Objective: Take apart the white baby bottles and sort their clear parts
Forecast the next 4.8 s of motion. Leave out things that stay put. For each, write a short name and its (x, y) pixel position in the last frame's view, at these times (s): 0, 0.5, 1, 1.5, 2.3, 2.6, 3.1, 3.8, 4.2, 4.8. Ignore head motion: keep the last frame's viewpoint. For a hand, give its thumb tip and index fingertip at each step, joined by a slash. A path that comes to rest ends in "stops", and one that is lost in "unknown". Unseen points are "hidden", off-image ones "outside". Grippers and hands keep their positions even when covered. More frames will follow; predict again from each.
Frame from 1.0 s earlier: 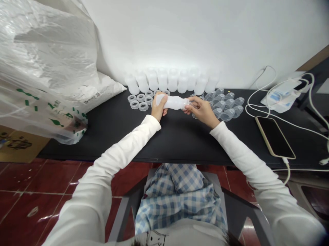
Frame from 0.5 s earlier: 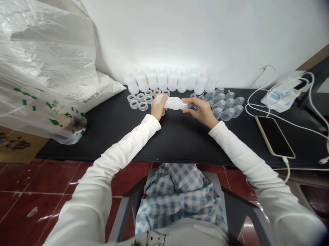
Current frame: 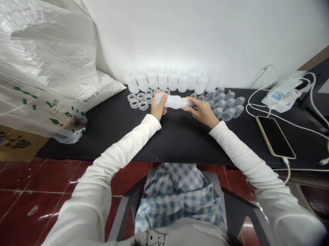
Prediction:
screw ring with clear nipple: (186, 103) (185, 106) (185, 104) (188, 106) (189, 102) (192, 102) (193, 100) (188, 99) stops
clear dome cap: (218, 112) (218, 112) (218, 112) (218, 112) (218, 112) (218, 112) (217, 113) (216, 114) (220, 89) (194, 99)
left hand: (168, 90)/(165, 97) (168, 88)/(167, 98) (168, 89)/(168, 103) (172, 89)/(169, 98) unknown
right hand: (182, 109)/(182, 100) (182, 112)/(180, 102) (186, 106)/(178, 102) (188, 102)/(189, 108) (188, 101)/(186, 102) (193, 97)/(189, 104) (192, 99)/(190, 102) (207, 114)/(215, 109) (211, 93)/(215, 87) (188, 104)/(189, 97)

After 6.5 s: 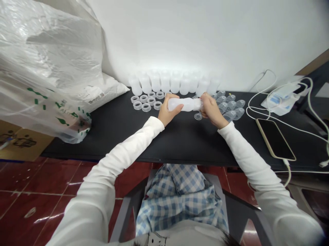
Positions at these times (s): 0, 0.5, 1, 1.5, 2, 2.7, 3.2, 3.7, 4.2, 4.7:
white baby bottle: (182, 105) (204, 97) (235, 80) (229, 86) stops
screw ring with clear nipple: (197, 105) (220, 85) (246, 68) (240, 75) (237, 78) stops
clear dome cap: (203, 104) (228, 77) (251, 62) (244, 71) (241, 72) stops
translucent screw ring: (158, 105) (158, 105) (167, 106) (174, 107) (180, 108) (177, 106) (178, 104) (185, 109) stops
clear silicone nipple: (198, 116) (198, 116) (198, 116) (198, 116) (198, 116) (188, 112) (194, 112) (187, 108) (186, 110) (186, 111)
left hand: (185, 104)/(177, 99) (182, 102)/(182, 103) (171, 106)/(171, 100) (165, 110)/(164, 104) (178, 111)/(183, 104) (179, 108)/(179, 104) (175, 97)/(178, 103) (186, 103)/(181, 106) (186, 103)/(185, 107) (189, 110)/(186, 108)
right hand: (201, 89)/(197, 101) (219, 77)/(221, 82) (237, 68)/(249, 66) (228, 81)/(246, 71) (193, 107)/(197, 109) (192, 114)/(184, 112) (193, 109)/(189, 110) (185, 108)/(192, 109) (183, 108)/(188, 107) (183, 109)/(189, 110)

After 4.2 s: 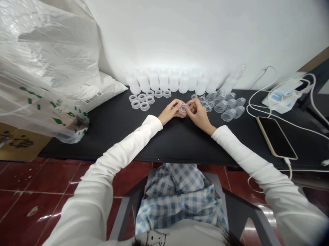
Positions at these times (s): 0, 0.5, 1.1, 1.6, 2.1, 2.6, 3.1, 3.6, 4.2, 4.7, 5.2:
left hand: (185, 101)/(184, 105) (188, 109)/(185, 107) (187, 108)/(185, 107) (184, 107)/(184, 108) (183, 109)/(182, 106) (184, 108)/(183, 108) (185, 108)/(185, 105) (186, 108)/(184, 105) (184, 107)/(184, 105) stops

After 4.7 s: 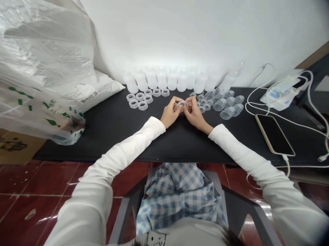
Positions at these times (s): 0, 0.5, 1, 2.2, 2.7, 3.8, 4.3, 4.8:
right hand: (181, 105)/(185, 104) (180, 104)/(183, 104) (183, 102)/(187, 104) (182, 103)/(187, 105) (180, 105)/(185, 106) (180, 105)/(187, 106) (187, 102)/(187, 102) (212, 89)/(210, 91)

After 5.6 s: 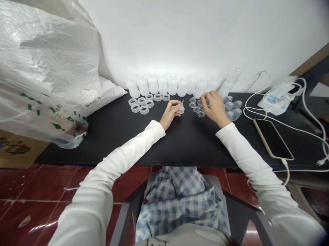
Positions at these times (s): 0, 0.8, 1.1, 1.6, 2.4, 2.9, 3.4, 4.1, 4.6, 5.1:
translucent screw ring: (180, 109) (180, 106) (173, 101) (177, 99) (198, 93) (195, 97) (187, 104) (188, 105) (189, 107) (187, 108)
clear silicone nipple: (182, 104) (181, 101) (173, 97) (178, 96) (199, 90) (199, 95) (193, 103) (192, 104) (194, 107) (192, 108)
white baby bottle: (211, 85) (224, 81) (190, 103) (184, 106) (183, 103) (181, 103) (174, 105) stops
left hand: (181, 104)/(179, 103) (182, 108)/(175, 100) (173, 98)/(168, 99) (182, 104)/(171, 91) (185, 113)/(178, 102) (181, 107)/(173, 99) (165, 91)/(168, 103) (165, 94)/(167, 102) unknown
right hand: (203, 96)/(201, 99) (221, 72)/(223, 74) (189, 98)/(190, 95) (182, 103)/(180, 93) (196, 94)/(195, 89) (198, 96)/(196, 94) (189, 108)/(191, 102) (189, 105)/(187, 101) (183, 114)/(186, 101) (183, 116)/(185, 109)

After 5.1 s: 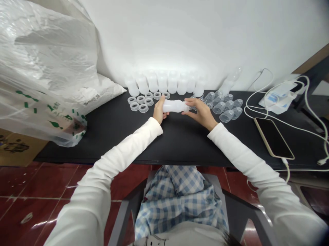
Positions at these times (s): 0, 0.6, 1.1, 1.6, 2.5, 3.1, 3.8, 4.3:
translucent screw ring: (187, 106) (186, 105) (186, 107) (188, 108) (186, 98) (186, 100) (186, 99) (183, 104)
clear silicone nipple: (192, 107) (191, 105) (190, 107) (192, 109) (190, 98) (191, 100) (191, 98) (188, 104)
clear dome cap: (210, 98) (210, 98) (210, 98) (210, 98) (211, 96) (214, 90) (195, 99) (191, 104)
left hand: (164, 90)/(169, 104) (165, 91)/(167, 102) (162, 89)/(167, 101) (168, 95)/(169, 103) (167, 96)/(168, 97) (169, 93)/(168, 99) (164, 91)/(165, 99) (162, 90)/(164, 102)
right hand: (182, 114)/(185, 107) (185, 110)/(184, 101) (188, 105)/(188, 113) (184, 110)/(183, 106) (206, 91)/(204, 89) (212, 88)/(214, 84) (191, 102)/(192, 95) (186, 108)/(184, 101)

